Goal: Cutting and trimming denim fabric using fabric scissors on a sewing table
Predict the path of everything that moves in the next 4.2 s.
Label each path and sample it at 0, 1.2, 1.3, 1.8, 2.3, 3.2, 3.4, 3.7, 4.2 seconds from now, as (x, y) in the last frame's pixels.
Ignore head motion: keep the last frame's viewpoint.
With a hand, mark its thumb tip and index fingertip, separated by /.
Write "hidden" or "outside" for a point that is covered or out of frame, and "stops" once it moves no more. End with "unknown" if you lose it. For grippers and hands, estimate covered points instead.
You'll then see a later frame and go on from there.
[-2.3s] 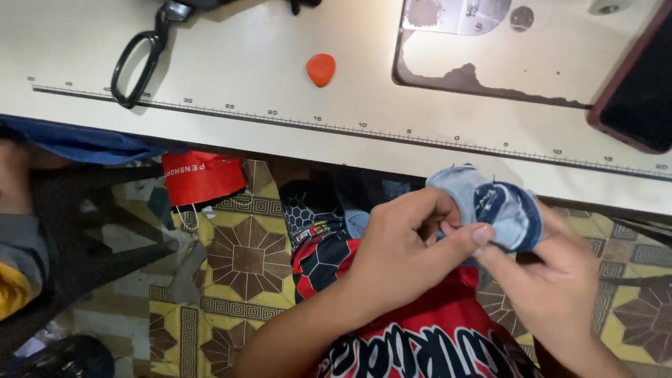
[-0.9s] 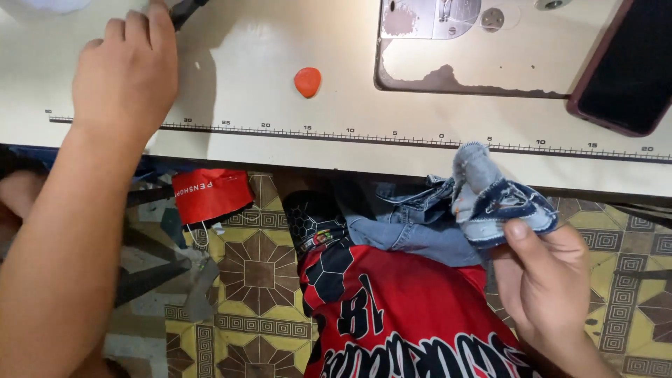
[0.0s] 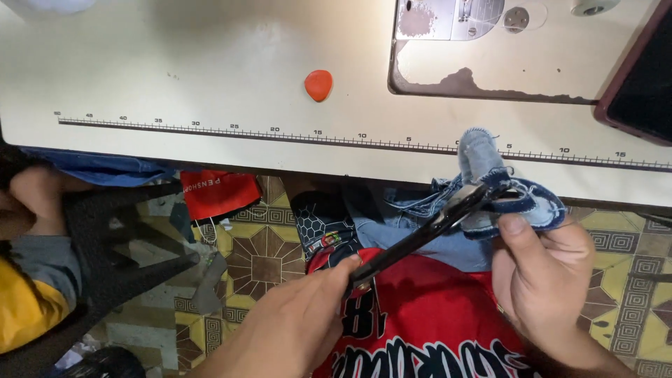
black fabric scissors: (370, 271) (325, 230) (243, 165) (163, 48) (163, 48) (163, 48) (170, 50) (174, 98) (391, 257)
blue denim jeans: (485, 205) (507, 204) (507, 206) (500, 217) (518, 217) (499, 221) (498, 214) stops
left hand: (350, 315)/(362, 254) (292, 303)/(308, 234) (234, 223)/(241, 176) (332, 180)/(332, 158) (512, 221)/(495, 229) (155, 58)/(132, 68) (179, 58)/(160, 75) (181, 121)/(159, 119) (331, 292)/(376, 253)
right hand: (509, 221)/(513, 205) (545, 212)/(546, 196) (549, 215)/(546, 196) (521, 228)/(538, 214) (552, 221)/(585, 226) (521, 239)/(519, 217) (516, 236)/(512, 208) (519, 233)/(524, 210) (506, 232)/(513, 213)

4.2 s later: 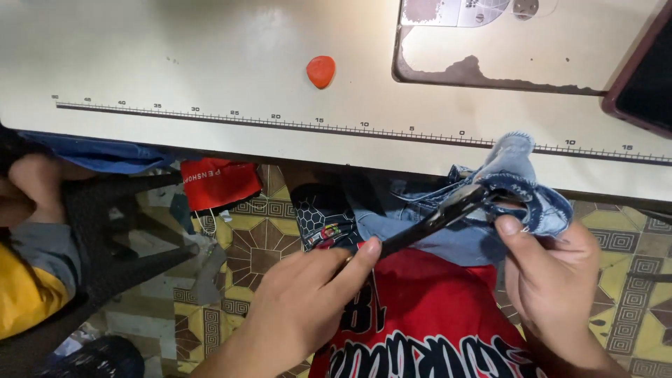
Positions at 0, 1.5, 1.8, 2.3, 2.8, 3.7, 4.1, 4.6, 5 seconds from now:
black fabric scissors: (386, 247) (136, 44) (154, 33) (154, 33) (154, 33) (266, 186) (362, 260) stops
blue denim jeans: (496, 205) (498, 208) (499, 206) (515, 215) (505, 211) (482, 201) (479, 202) (477, 206) (487, 203)
left hand: (327, 284)/(372, 244) (140, 50)/(127, 16) (357, 152)/(346, 137) (486, 215)/(461, 218) (356, 149)/(348, 131) (254, 226)/(250, 224) (340, 279)/(338, 280) (344, 284)/(341, 283) (352, 288)/(352, 280)
right hand: (503, 223)/(510, 205) (527, 220)/(525, 198) (532, 217)/(534, 200) (520, 221)/(526, 204) (523, 224)/(533, 202) (508, 217)/(503, 185) (498, 223)/(498, 193) (474, 231)/(478, 213) (501, 228)/(503, 207)

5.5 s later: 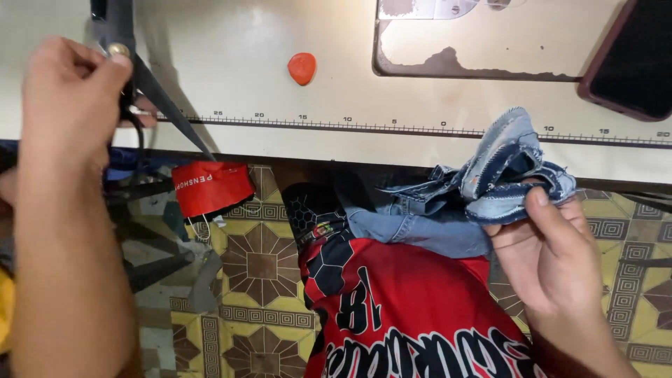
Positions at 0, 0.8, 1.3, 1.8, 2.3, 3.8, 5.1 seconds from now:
black fabric scissors: (119, 50) (137, 24) (137, 24) (137, 24) (131, 33) (386, 225) (451, 166)
blue denim jeans: (491, 187) (513, 190) (511, 193) (491, 193) (484, 191) (479, 191) (512, 202)
left hand: (126, 61)/(114, 71) (502, 195)/(465, 198) (480, 191)/(458, 196) (93, 14)/(69, 26) (122, 27)/(104, 44) (386, 237)/(369, 224) (478, 192)/(446, 140)
right hand: (528, 195)/(523, 173) (534, 211)/(527, 187) (529, 203)/(536, 193) (516, 202)/(522, 188) (508, 197)/(507, 172) (470, 216)/(475, 193) (511, 208)/(516, 196)

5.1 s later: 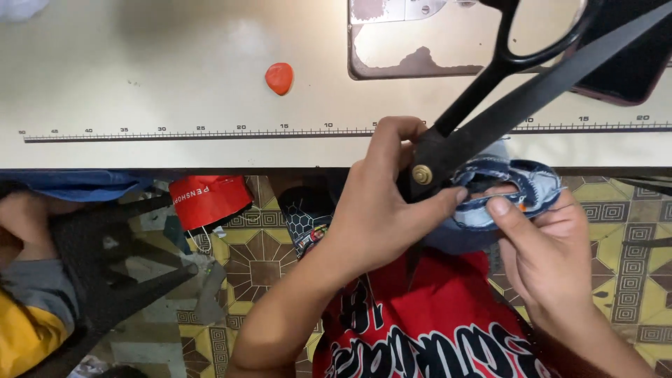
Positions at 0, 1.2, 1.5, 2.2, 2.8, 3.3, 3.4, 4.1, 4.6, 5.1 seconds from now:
black fabric scissors: (430, 166) (429, 171) (341, 243) (342, 253) (309, 221) (77, 73) (73, 52) (81, 54) stops
blue denim jeans: (494, 197) (491, 198) (469, 186) (449, 195) (463, 192) (489, 184) (490, 182) (506, 188) (515, 196) (506, 200)
left hand: (457, 191)/(423, 140) (444, 206)/(408, 146) (335, 263)/(324, 253) (347, 266)/(331, 262) (302, 244)/(289, 226) (60, 75)/(61, 85) (58, 52)/(58, 66) (487, 196)/(466, 198) (504, 201)/(479, 203) (477, 214)/(475, 203)
right hand: (495, 202)/(499, 190) (508, 202)/(533, 192) (497, 201)/(507, 173) (457, 224)/(476, 210) (494, 211)/(503, 189) (538, 178)/(549, 160) (538, 179)/(554, 158) (532, 195)/(563, 177) (528, 210)/(534, 191) (519, 219)/(520, 194)

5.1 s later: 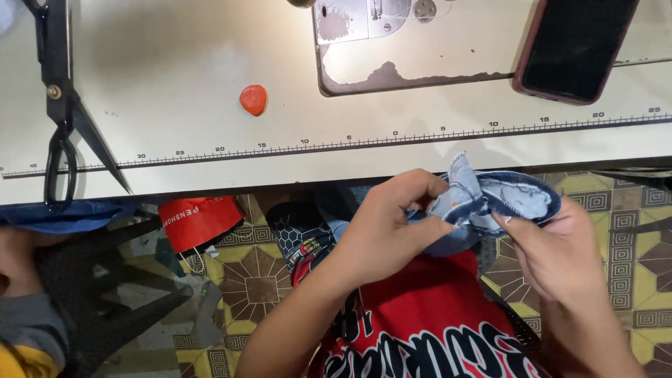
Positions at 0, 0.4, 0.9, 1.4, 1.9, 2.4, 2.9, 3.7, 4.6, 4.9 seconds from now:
blue denim jeans: (481, 205) (480, 207) (485, 204) (489, 207) (485, 205) (478, 207) (481, 199) (480, 217) (445, 211) (436, 205)
left hand: (452, 221)/(451, 211) (445, 216)/(450, 209) (461, 211)/(456, 201) (476, 218)/(467, 203) (474, 226)/(471, 194) (449, 206)/(443, 187) (441, 196)/(439, 189) (433, 206)/(431, 199) (401, 198)/(399, 199) (223, 163)/(193, 147)
right hand: (496, 221)/(495, 197) (501, 234)/(495, 212) (511, 229)/(502, 214) (514, 225)/(493, 209) (498, 229)/(492, 209) (511, 216)/(500, 193) (529, 197)/(531, 183) (570, 213)/(537, 243) (468, 232)/(471, 218) (466, 231)/(475, 200)

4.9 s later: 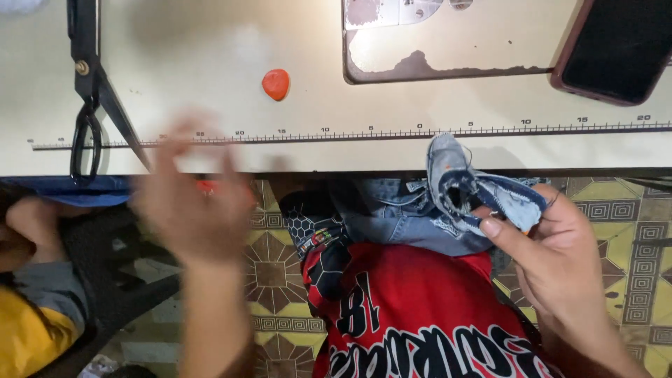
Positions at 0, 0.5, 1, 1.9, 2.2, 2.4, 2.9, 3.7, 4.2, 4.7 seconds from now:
black fabric scissors: (84, 69) (94, 66) (108, 83) (396, 234) (398, 238) (404, 233) (399, 235) (398, 226) (412, 174) (385, 240)
blue denim jeans: (457, 202) (458, 204) (458, 195) (459, 186) (463, 186) (464, 188) (477, 186) (474, 199) (485, 201) (474, 191)
left hand: (245, 142)/(215, 125) (99, 55)/(71, 59) (104, 56)/(90, 67) (403, 242)/(383, 247) (405, 244)/(383, 246) (409, 239)/(388, 242) (412, 244)/(395, 239) (418, 237)/(398, 214) (445, 190)/(415, 174) (404, 248)/(384, 241)
right hand: (487, 230)/(500, 198) (486, 228)/(500, 201) (493, 220)/(501, 196) (478, 210)/(497, 186) (473, 215)/(497, 199) (468, 216)/(486, 203) (491, 215)/(514, 187) (487, 229)/(506, 208) (499, 211)/(516, 187) (503, 213)/(523, 192)

